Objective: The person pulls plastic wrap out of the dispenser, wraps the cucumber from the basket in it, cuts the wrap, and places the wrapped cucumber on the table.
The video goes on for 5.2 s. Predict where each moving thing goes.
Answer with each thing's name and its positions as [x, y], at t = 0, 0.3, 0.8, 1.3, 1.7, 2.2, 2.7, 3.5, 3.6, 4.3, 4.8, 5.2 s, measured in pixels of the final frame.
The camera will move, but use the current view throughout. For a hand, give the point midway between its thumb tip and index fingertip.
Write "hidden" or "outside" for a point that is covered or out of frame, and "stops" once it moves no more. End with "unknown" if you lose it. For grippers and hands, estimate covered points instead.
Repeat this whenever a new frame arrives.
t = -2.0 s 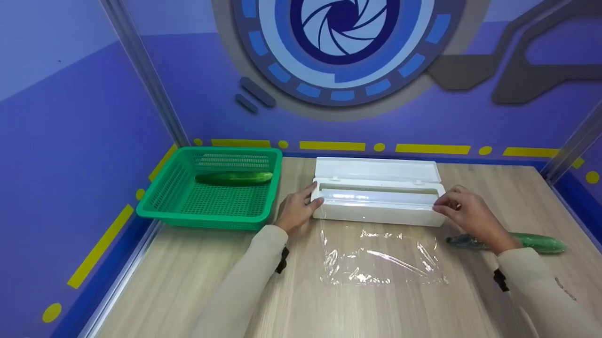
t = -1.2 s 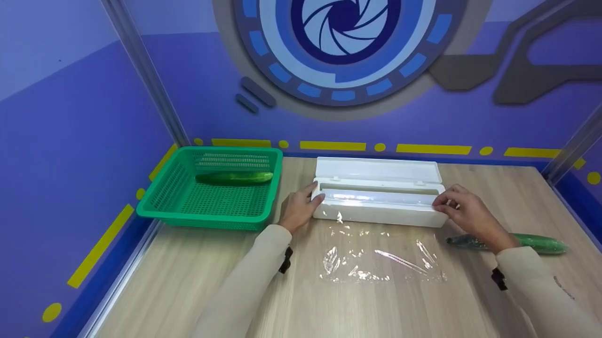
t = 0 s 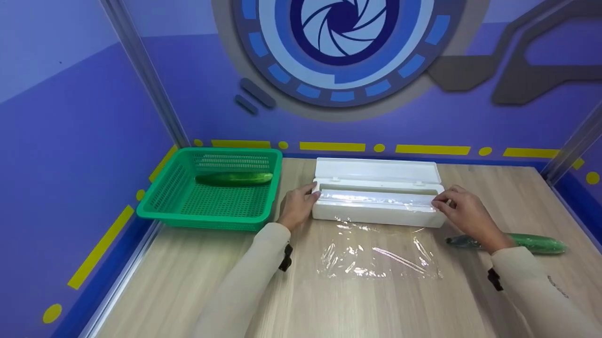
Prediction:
left hand: [321, 190] [321, 190] [325, 198] [323, 201] [322, 198] [313, 186] [293, 171] [256, 168] [252, 169] [245, 171] [251, 179] [250, 184]
right hand: [435, 207] [437, 207] [434, 210] [434, 209] [433, 207] [434, 204] [437, 213] [427, 262] stops

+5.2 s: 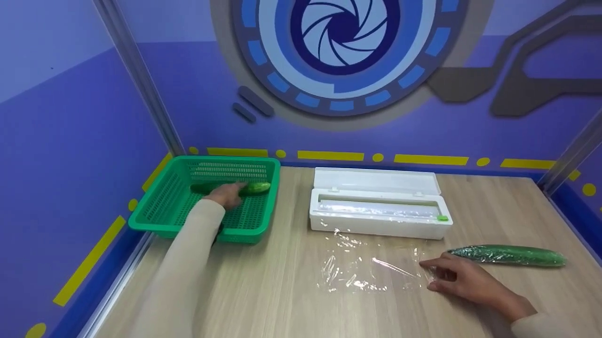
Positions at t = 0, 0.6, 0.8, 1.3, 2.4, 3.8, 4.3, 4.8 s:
green cucumber: [230, 189] [222, 200] [221, 205] [222, 207] [239, 185] [332, 223] [355, 248] [368, 263]
left hand: [247, 194] [242, 200] [239, 208] [241, 208] [262, 184] [355, 227] [379, 253] [390, 269]

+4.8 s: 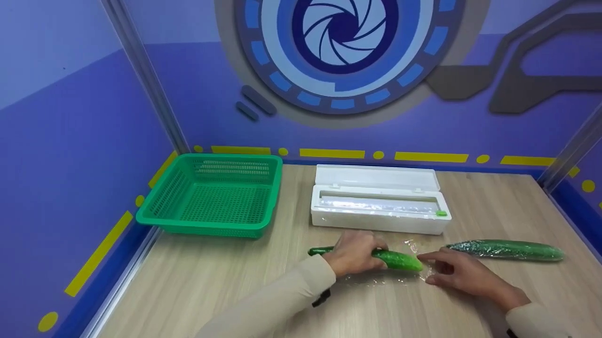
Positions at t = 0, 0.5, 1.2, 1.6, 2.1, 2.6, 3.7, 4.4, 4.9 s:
right hand: [423, 271] [423, 270] [423, 270] [424, 271] [424, 271] [434, 267] [439, 271] [431, 263] [427, 265]

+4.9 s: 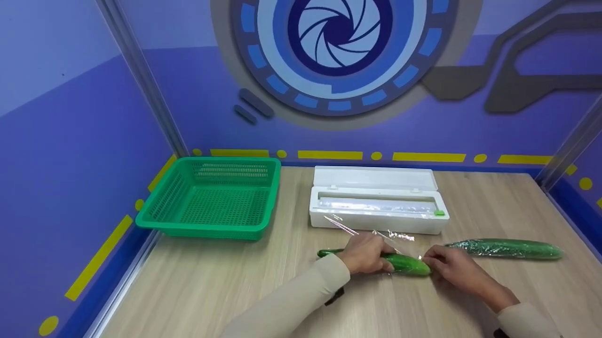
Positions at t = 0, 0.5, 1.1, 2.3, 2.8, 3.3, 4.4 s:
left hand: [398, 267] [398, 266] [398, 265] [391, 258] [348, 283] [331, 279] [332, 250]

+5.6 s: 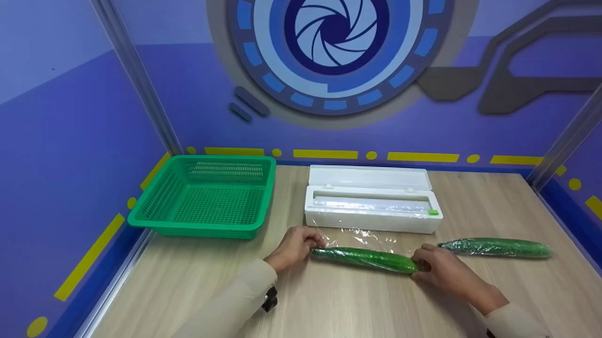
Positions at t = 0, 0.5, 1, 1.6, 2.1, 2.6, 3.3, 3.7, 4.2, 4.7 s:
left hand: [322, 247] [321, 248] [329, 257] [329, 262] [330, 250] [329, 258] [329, 257] [325, 253] [324, 253] [323, 244]

